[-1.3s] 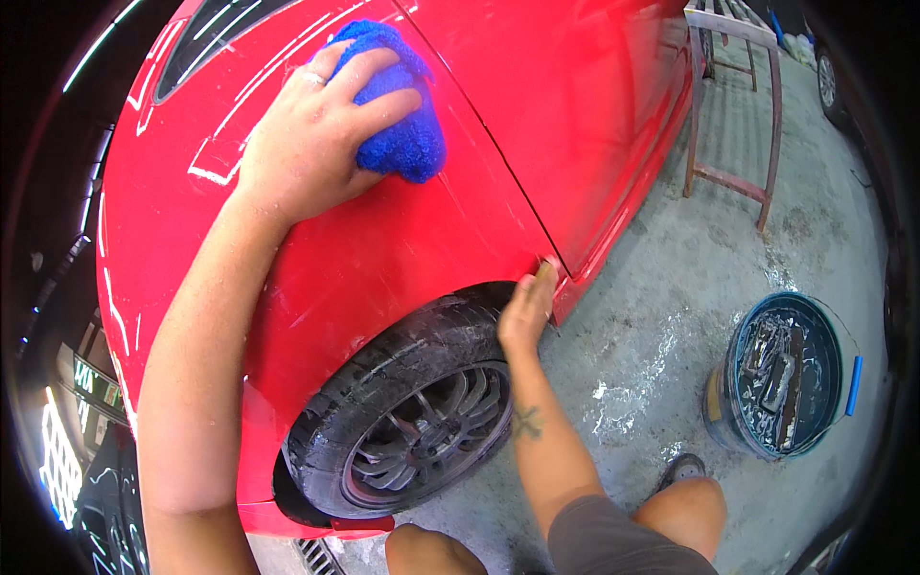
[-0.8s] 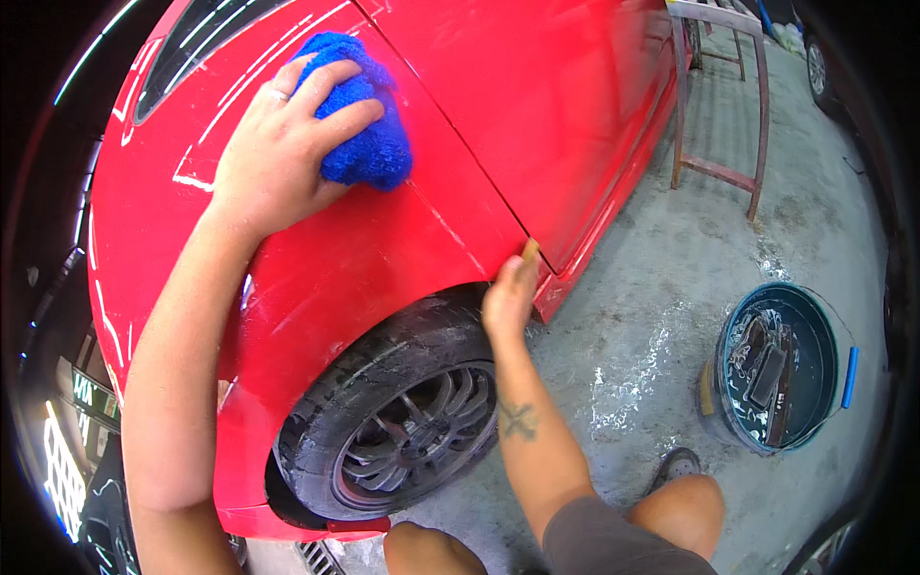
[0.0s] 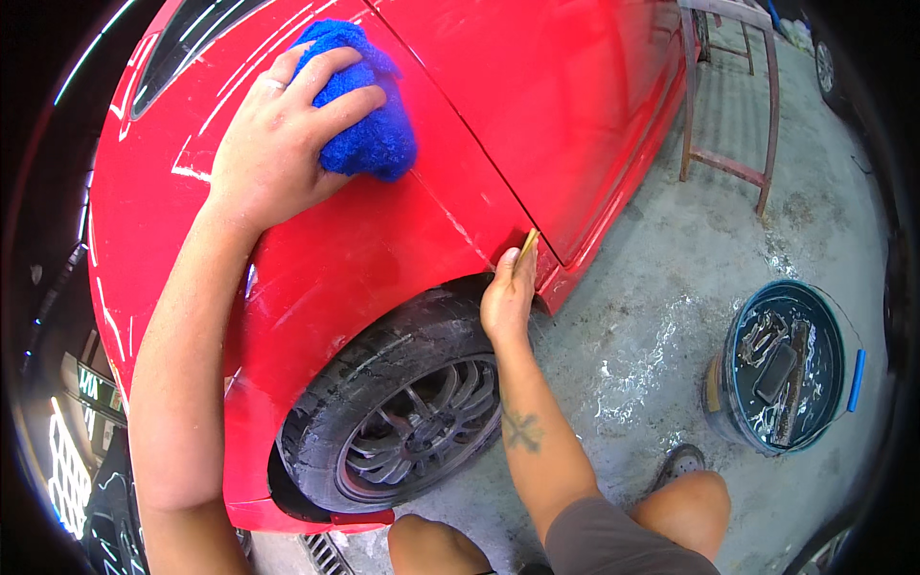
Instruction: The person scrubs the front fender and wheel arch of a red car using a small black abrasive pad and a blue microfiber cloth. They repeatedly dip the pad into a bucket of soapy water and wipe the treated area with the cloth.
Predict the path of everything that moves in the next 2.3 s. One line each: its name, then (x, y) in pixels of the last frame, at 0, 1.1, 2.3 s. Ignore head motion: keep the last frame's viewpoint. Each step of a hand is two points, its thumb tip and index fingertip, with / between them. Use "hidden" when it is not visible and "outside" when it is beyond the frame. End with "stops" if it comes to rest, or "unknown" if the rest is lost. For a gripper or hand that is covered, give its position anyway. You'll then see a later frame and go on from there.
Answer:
blue microfiber cloth: (362, 103) (385, 90) (380, 96)
small abrasive pad: (526, 247) (571, 253) (515, 225)
left hand: (335, 152)/(380, 95) (360, 140)/(407, 81) (358, 154)/(406, 93)
right hand: (513, 248)/(534, 235) (556, 246)/(569, 240) (487, 224)/(515, 189)

